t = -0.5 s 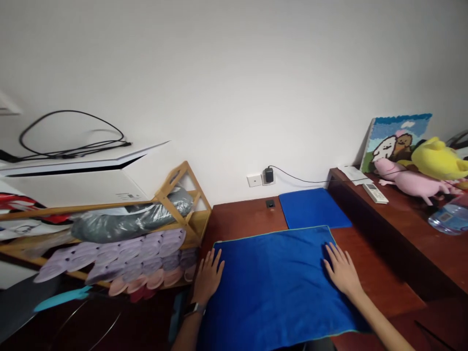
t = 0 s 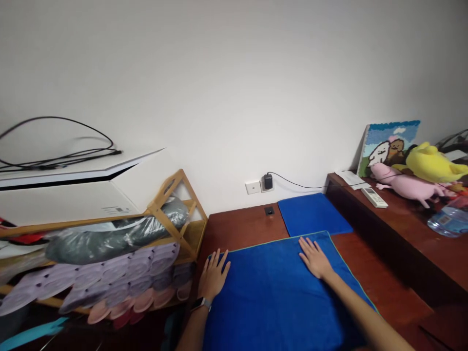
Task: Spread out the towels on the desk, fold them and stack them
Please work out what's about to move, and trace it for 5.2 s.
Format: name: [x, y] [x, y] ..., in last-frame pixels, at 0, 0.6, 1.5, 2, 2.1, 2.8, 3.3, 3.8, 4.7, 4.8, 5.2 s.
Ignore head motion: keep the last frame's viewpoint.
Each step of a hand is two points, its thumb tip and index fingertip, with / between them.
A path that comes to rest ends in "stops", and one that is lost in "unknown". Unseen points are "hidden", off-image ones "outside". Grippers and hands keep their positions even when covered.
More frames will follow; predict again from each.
left hand: [228, 263]/[226, 250] [235, 262]/[233, 249] [223, 267]/[221, 254] [224, 266]/[221, 254] [224, 266]/[221, 253] [239, 272]/[237, 259] [243, 305]/[241, 284] outside/[217, 341] [227, 312]/[223, 291] [227, 310]/[223, 290] [243, 281]/[239, 265]
right hand: [300, 253]/[298, 240] [302, 249]/[299, 235] [297, 249]/[294, 234] [321, 245]/[319, 233] [329, 243]/[328, 232] [292, 260]/[290, 246] [311, 288]/[305, 268] [352, 303]/[346, 282] [342, 290]/[340, 271] [348, 284]/[346, 268] [314, 274]/[312, 257]

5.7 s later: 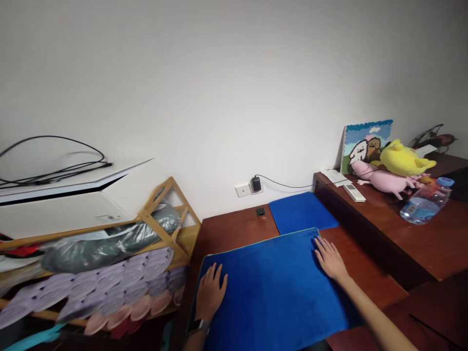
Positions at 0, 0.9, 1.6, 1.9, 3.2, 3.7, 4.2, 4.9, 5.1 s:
blue towel with green trim: [271, 290] [272, 285] [270, 289] [271, 292] [231, 321] [222, 329] outside [256, 298] [261, 286]
left hand: [224, 275]/[221, 263] [214, 263]/[211, 255] unknown
right hand: [315, 251]/[314, 239] [317, 239]/[314, 229] [318, 237]/[314, 227] [320, 236]/[315, 229] [206, 266]/[202, 266] [207, 256]/[207, 257] [279, 265]/[282, 251] [356, 240]/[341, 223] [355, 230]/[342, 215]

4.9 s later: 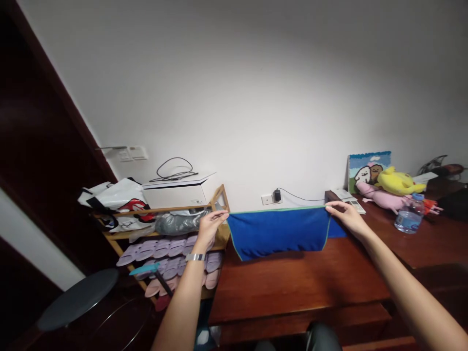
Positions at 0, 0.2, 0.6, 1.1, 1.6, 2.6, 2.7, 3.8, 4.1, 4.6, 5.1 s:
blue towel with green trim: [279, 232] [281, 231] [287, 239] [283, 236] [278, 274] [269, 275] [268, 278] [279, 276] [278, 273] [276, 274] [275, 279]
left hand: [228, 216]/[226, 212] [234, 213]/[233, 210] [234, 211]/[232, 208] [227, 230]/[225, 227] [235, 233]/[234, 234] [259, 294]/[254, 281] [260, 296]/[255, 287] [278, 254]/[279, 245] [280, 247]/[279, 239] [268, 244]/[267, 235] [256, 249]/[254, 242]
right hand: [328, 208]/[327, 207] [330, 207]/[329, 205] [333, 204]/[332, 202] [338, 218]/[338, 217] [309, 227]/[310, 228] [290, 270]/[288, 257] [289, 269]/[287, 256] [286, 248]/[289, 240] [289, 246]/[290, 238] stops

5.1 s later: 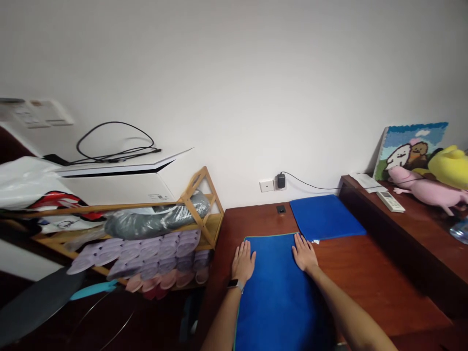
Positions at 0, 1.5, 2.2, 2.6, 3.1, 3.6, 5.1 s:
left hand: [252, 251]/[249, 240] [247, 301]/[243, 282] [272, 320]/[266, 295] [269, 309]/[266, 287] [254, 275]/[247, 259] [281, 257]/[277, 242] [253, 263]/[247, 249]
right hand: [293, 245]/[295, 234] [306, 293]/[306, 274] [308, 315]/[307, 290] [311, 300]/[310, 279] [298, 271]/[300, 256] [293, 247]/[295, 236] [297, 260]/[299, 247]

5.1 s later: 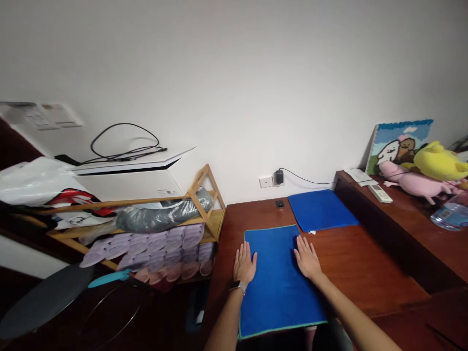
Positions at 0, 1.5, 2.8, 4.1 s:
blue towel with green trim: [277, 277] [275, 274] [397, 327] [322, 215]
left hand: [254, 252]/[248, 239] [256, 327]/[258, 300] [314, 229]/[308, 228] [280, 251]/[283, 246]
right hand: [294, 248]/[297, 236] [304, 290]/[301, 272] [426, 216]/[411, 212] [330, 226]/[320, 216]

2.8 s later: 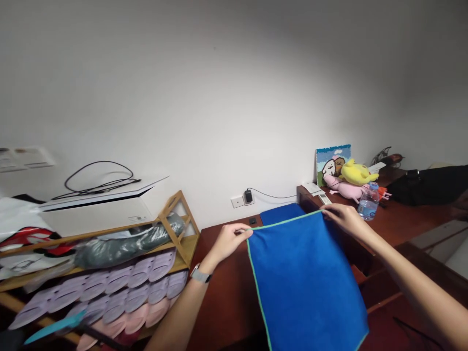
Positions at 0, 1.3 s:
blue towel with green trim: [306, 288] [288, 228]
left hand: [253, 230]/[253, 231] [251, 267]/[255, 262]
right hand: [323, 210]/[319, 209] [296, 236]/[287, 229]

